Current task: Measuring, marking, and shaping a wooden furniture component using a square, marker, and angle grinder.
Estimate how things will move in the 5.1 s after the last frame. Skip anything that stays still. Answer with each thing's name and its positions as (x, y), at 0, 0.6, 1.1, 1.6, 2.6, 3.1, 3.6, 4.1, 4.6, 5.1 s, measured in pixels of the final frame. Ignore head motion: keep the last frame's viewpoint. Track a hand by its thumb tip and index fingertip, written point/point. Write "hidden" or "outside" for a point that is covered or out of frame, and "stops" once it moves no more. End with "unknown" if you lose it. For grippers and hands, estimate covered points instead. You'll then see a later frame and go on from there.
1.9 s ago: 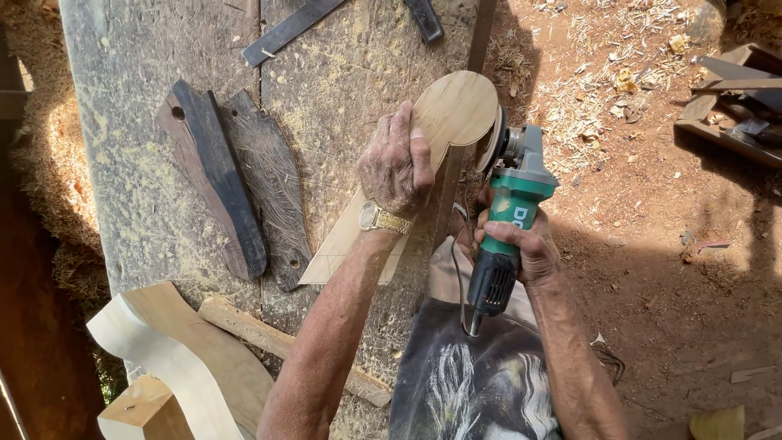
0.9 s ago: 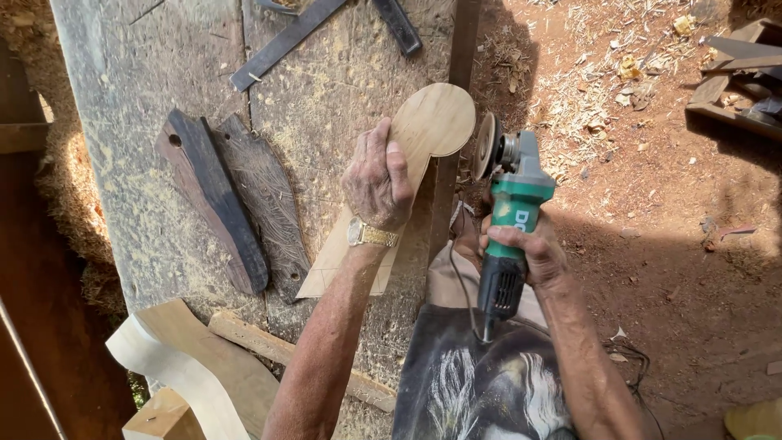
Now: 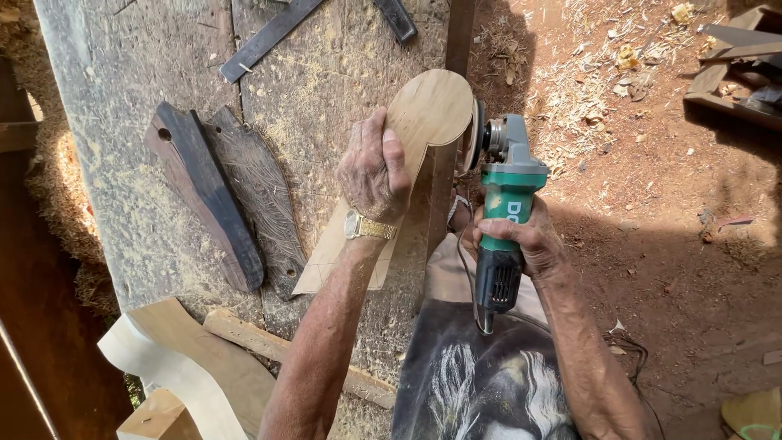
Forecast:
green angle grinder: (508, 205) (479, 220) (520, 207) (524, 189) (557, 186) (540, 188) (534, 202) (493, 216) (469, 233) (476, 241)
pale wooden piece with round end: (385, 177) (383, 179) (383, 185) (381, 188) (378, 187) (375, 192) (376, 189) (371, 188) (366, 192) (363, 208)
left hand: (385, 133)/(382, 107) (385, 136)/(381, 110) (370, 148)/(372, 125) (371, 150)/(372, 134) (382, 149)/(383, 135) (378, 153)/(378, 138) (379, 150)/(379, 136) (375, 145)/(374, 128) (373, 149)/(370, 130) (379, 276)/(320, 227)
right hand: (486, 226)/(484, 195) (456, 236)/(456, 214) (499, 225)/(498, 205) (507, 213)/(500, 184) (543, 216)/(536, 181) (528, 211)/(521, 183) (517, 226)/(513, 195) (474, 232)/(468, 201) (449, 250)/(451, 224) (459, 252)/(459, 232)

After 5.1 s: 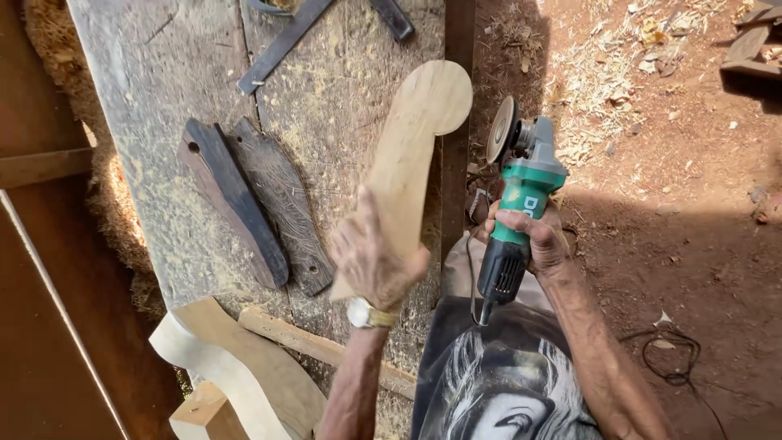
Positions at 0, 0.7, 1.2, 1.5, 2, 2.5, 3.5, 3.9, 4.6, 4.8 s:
green angle grinder: (520, 205) (522, 209) (502, 222) (490, 225) (520, 222) (542, 200) (520, 190) (514, 206) (498, 241) (505, 235)
pale wooden piece with round end: (402, 175) (411, 202) (410, 200) (408, 198) (409, 203) (414, 201) (403, 189) (407, 194) stops
left hand: (417, 246)/(360, 194) (422, 236)/(392, 203) (412, 234)/(390, 203) (407, 232)/(389, 202) (405, 237)/(389, 208) (410, 235)/(393, 206) (400, 239)/(376, 207) (405, 238)/(386, 208) (410, 230)/(393, 203) (409, 230)/(393, 203)
right hand: (505, 215)/(500, 198) (502, 226)/(503, 197) (480, 240)/(482, 215) (470, 241)/(472, 214) (499, 242)/(499, 210) (525, 222)/(519, 192) (501, 209)/(498, 179) (494, 225)/(493, 195) (476, 257)/(478, 228) (484, 251)/(486, 221)

